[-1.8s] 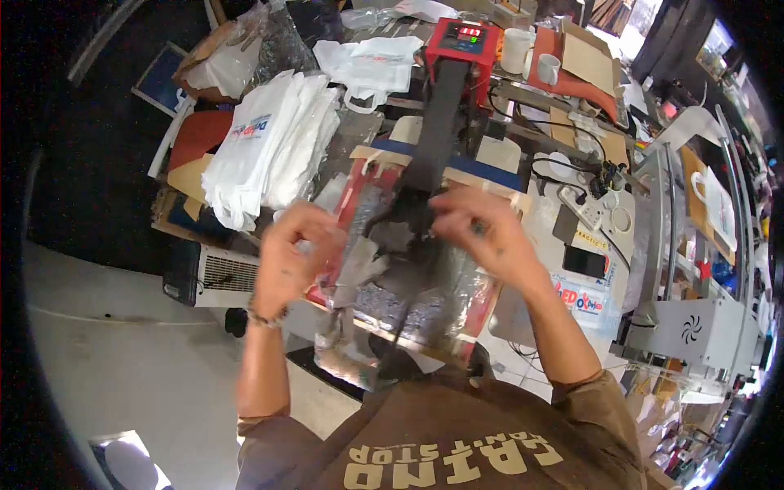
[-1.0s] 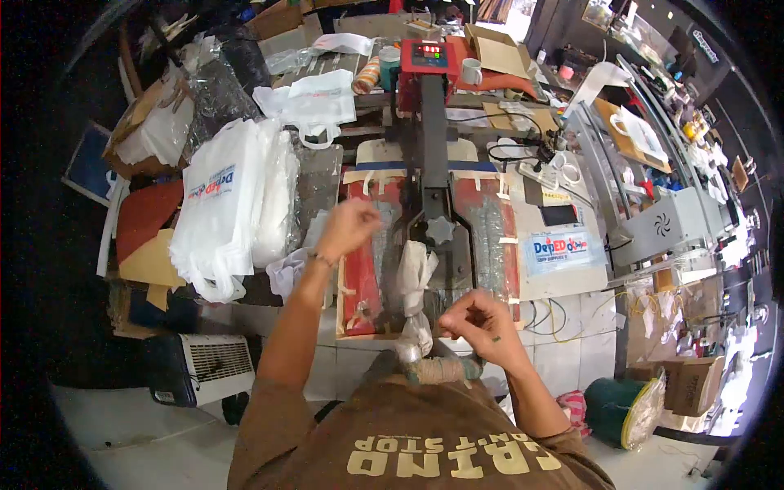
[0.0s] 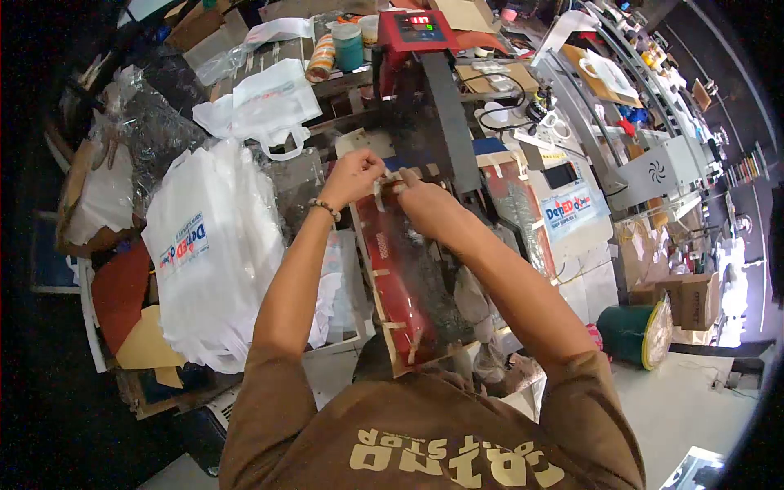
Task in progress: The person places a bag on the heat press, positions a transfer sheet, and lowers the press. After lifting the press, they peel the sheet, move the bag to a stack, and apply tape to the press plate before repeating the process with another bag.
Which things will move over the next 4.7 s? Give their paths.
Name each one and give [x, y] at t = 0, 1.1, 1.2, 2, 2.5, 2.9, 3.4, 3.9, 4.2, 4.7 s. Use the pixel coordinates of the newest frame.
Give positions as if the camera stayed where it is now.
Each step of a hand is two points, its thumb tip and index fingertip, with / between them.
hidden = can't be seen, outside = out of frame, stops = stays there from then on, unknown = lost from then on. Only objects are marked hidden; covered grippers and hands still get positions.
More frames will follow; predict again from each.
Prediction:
strip of beige tape: [387, 180] [340, 125] [377, 147] hidden hidden hidden hidden hidden hidden hidden
left hand: [381, 164]/[379, 165] [322, 124]/[323, 122] [350, 130]/[348, 123] [357, 267]/[356, 267] [367, 305]/[364, 300] [386, 323]/[380, 315] [387, 326]/[382, 319] [387, 321]/[391, 318] [388, 319]/[391, 316] [379, 325]/[379, 319]
right hand: [410, 201]/[403, 197] [432, 163]/[440, 143] [422, 150]/[432, 136] [593, 324]/[589, 313] [569, 320]/[558, 332] [457, 329]/[432, 324] [397, 314]/[384, 308] [396, 309]/[385, 307] [391, 311]/[382, 309] [398, 308]/[387, 308]

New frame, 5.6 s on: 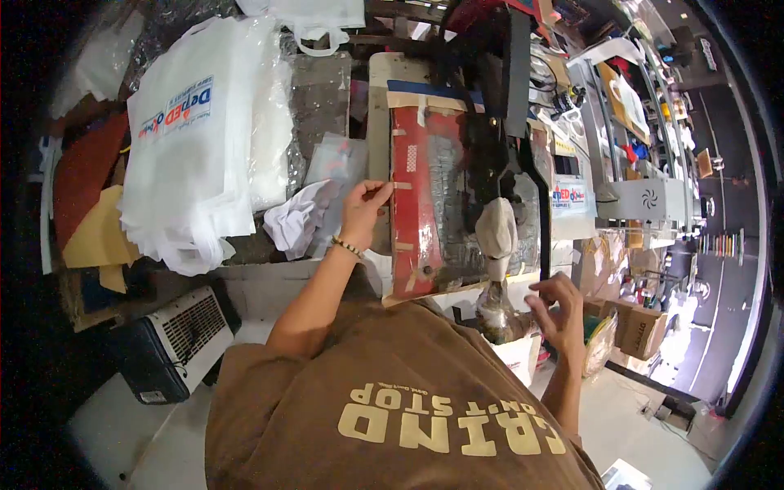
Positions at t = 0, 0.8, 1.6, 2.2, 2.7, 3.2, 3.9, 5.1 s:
heat press upper plate with lever handle: [468, 196] [468, 202] [603, 270] [603, 146] [587, 71] stops
left hand: [389, 182]/[388, 187] [526, 186]/[492, 165] [358, 307]/[348, 284] unknown
right hand: [524, 299]/[534, 287] [489, 346]/[516, 322] unknown

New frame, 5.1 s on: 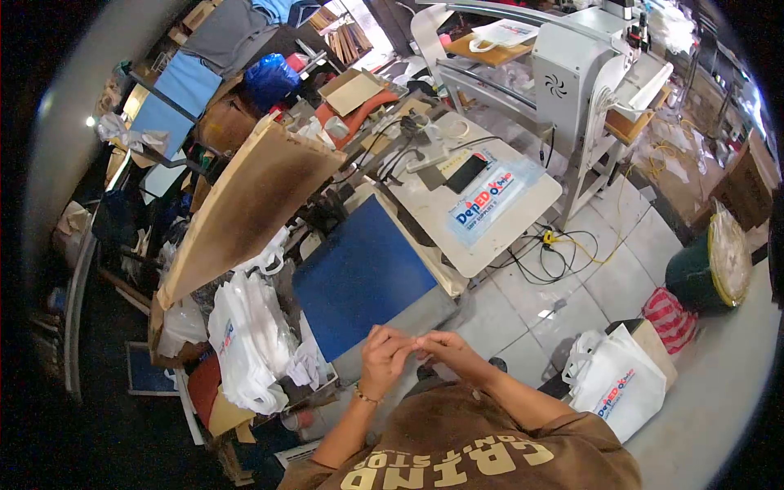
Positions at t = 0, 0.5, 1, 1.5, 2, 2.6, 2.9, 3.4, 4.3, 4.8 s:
left hand: [410, 343]/[410, 338] [412, 355]/[405, 355] [398, 323]/[400, 320] [481, 245]/[480, 237] [498, 211]/[480, 211] [484, 251]/[474, 251] [484, 257]/[475, 261] [474, 267]/[471, 272] [347, 296]/[323, 287] [315, 316]/[304, 314]
right hand: [422, 337]/[414, 344] [421, 354]/[422, 356] [406, 328]/[411, 329] [491, 262]/[486, 256] [511, 231]/[503, 235] [556, 248]/[556, 245] [547, 244]/[547, 232] [553, 246]/[555, 244] [348, 296]/[339, 273] [394, 244]/[404, 226]

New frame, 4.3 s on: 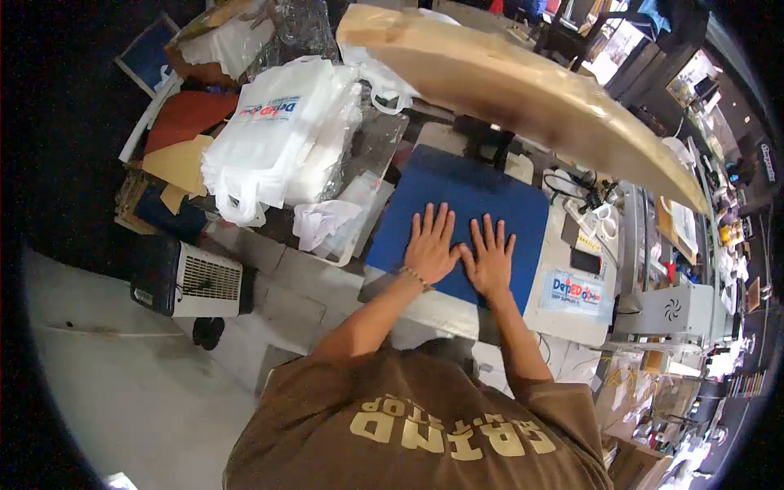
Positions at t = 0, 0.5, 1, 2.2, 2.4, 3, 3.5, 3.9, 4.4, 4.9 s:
white printed tote bag: [263, 126] [263, 126] [263, 126] [263, 129] [273, 142] [313, 213] [464, 232] [465, 235] hidden hidden
left hand: [460, 243]/[450, 210] [408, 216]/[393, 197] [404, 216]/[384, 198] [261, 165]/[259, 166] [244, 163]/[232, 155] [262, 240]/[264, 237] [408, 245]/[403, 234] [415, 246]/[405, 229] unknown
right hand: [461, 245]/[475, 218] [528, 256]/[542, 251] [526, 256]/[538, 250] [281, 146]/[286, 155] [279, 168]/[294, 146] [331, 262]/[336, 220] [504, 300]/[516, 288] [490, 321]/[516, 306] unknown

